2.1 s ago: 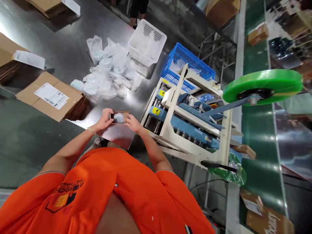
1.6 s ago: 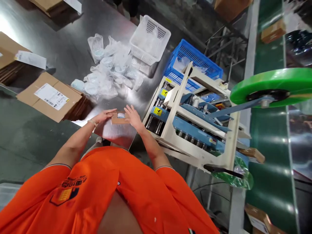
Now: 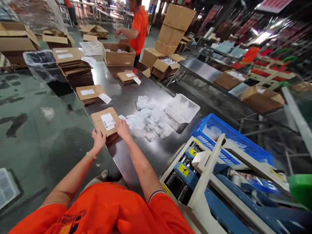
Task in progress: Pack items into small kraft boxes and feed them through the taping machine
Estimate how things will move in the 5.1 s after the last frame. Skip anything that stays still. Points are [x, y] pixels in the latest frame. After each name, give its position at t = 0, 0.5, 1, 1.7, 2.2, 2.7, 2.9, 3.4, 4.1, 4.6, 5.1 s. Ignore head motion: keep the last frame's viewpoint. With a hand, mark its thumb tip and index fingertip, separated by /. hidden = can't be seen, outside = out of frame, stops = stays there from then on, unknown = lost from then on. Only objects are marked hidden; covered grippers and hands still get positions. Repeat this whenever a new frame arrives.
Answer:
small kraft box: [106, 122] [143, 147] [140, 161] [138, 155] [136, 150] [134, 151] [137, 153] [141, 155] [146, 157] [145, 155] [141, 155]
round pale blue item in plastic bag: hidden hidden hidden hidden hidden hidden [151, 119] [144, 151] [146, 157] [144, 156] [141, 156]
left hand: [104, 134]/[99, 128] [133, 149]/[135, 141] [144, 153]/[137, 155] [133, 160]/[131, 158] [138, 152]/[131, 145] [129, 156]/[131, 144] [128, 159]/[135, 148] [141, 161]/[140, 145] [145, 162]/[147, 157] [143, 163]/[144, 162] [138, 156]/[137, 148]
right hand: [114, 124]/[116, 121] [154, 153]/[152, 153] [142, 168]/[141, 160] [132, 155]/[131, 155] [133, 161]/[136, 149] [147, 133]/[145, 132] [149, 121]/[150, 119] [149, 157]/[144, 152] [153, 157]/[155, 157] [146, 157]/[150, 159] [145, 161]/[142, 160]

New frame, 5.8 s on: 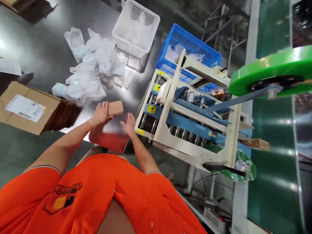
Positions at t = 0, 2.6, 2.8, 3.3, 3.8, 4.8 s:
small kraft box: [115, 109] hidden hidden hidden [258, 145] [258, 145]
small kraft box: [27, 108] [106, 128] [105, 126] [105, 126] [104, 122] [95, 120]
right hand: [120, 121]/[126, 113] [104, 137]/[98, 132] [105, 134]/[101, 130] [104, 133]/[101, 134] [101, 126]/[105, 126] [100, 80]/[99, 80]

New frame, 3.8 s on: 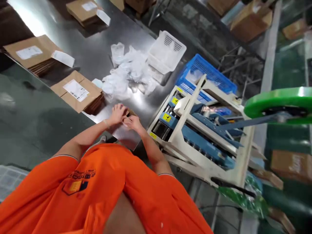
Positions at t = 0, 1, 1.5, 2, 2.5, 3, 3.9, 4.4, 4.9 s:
small kraft box: [127, 116] [119, 110] [120, 110] [121, 111] [131, 118] [127, 117] [127, 115] [133, 114] [173, 105]
round pale blue item in plastic bag: hidden hidden [115, 82] [132, 100] [128, 115] [129, 119] [127, 115] hidden hidden
left hand: [126, 115]/[123, 111] [113, 122]/[117, 109] [113, 122]/[117, 111] [114, 122]/[115, 109] [129, 122]/[127, 109] [128, 121]/[128, 117] [125, 116]/[124, 113] [127, 122]/[125, 110] [168, 113]/[169, 101]
right hand: [123, 120]/[126, 121] [130, 83]/[129, 82] [120, 85]/[123, 83] [132, 102]/[135, 96] [130, 119]/[126, 117] [131, 115]/[129, 112] [131, 119]/[132, 113] [130, 123]/[135, 112] [138, 122]/[140, 120]

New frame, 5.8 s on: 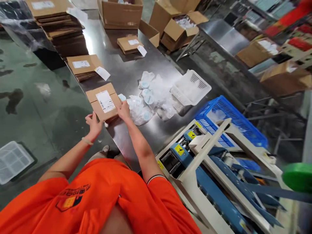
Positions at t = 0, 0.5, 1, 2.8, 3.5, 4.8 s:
small kraft box: [105, 101] [138, 136] [137, 140] [132, 134] [143, 137] [139, 136]
left hand: [105, 120]/[99, 114] [137, 133]/[134, 135] [149, 136]/[147, 137] [129, 138]/[133, 126] [143, 142]/[142, 137] [142, 142]/[142, 129]
right hand: [116, 105]/[119, 103] [147, 139]/[144, 137] [129, 145]/[128, 142] [147, 119]/[149, 117] [140, 135]/[139, 136] [140, 142]/[145, 133]

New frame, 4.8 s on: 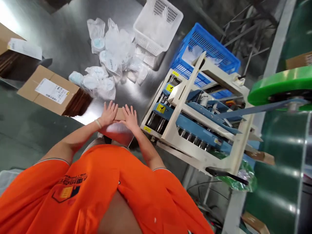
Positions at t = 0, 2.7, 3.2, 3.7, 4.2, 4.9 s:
small kraft box: hidden [52, 99] [81, 81] [112, 120] [111, 123] [106, 119]
left hand: [122, 120]/[119, 107] [54, 104]/[41, 105] [58, 106]/[34, 87] [108, 117]/[102, 122] [117, 114]/[119, 109] [109, 117]/[103, 109]
right hand: [122, 120]/[124, 109] [71, 94]/[71, 92] [106, 89]/[107, 90] [120, 123]/[118, 117] [98, 130]/[98, 126] [101, 126]/[108, 112]

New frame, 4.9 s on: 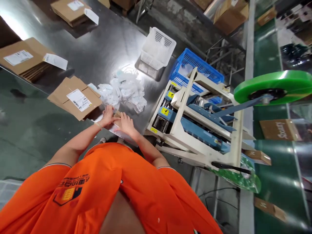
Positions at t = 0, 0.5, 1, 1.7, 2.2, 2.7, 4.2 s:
small kraft box: [117, 118] [116, 115] [119, 116] [125, 118] [127, 118] [125, 119] [174, 98]
round pale blue item in plastic bag: hidden hidden [115, 83] [123, 118] [127, 121] [124, 119] hidden
left hand: [120, 117]/[115, 109] [119, 122]/[114, 109] [115, 123]/[117, 110] [127, 124]/[125, 115] [126, 125]/[127, 119] [119, 119]/[119, 112] [174, 109]/[174, 94]

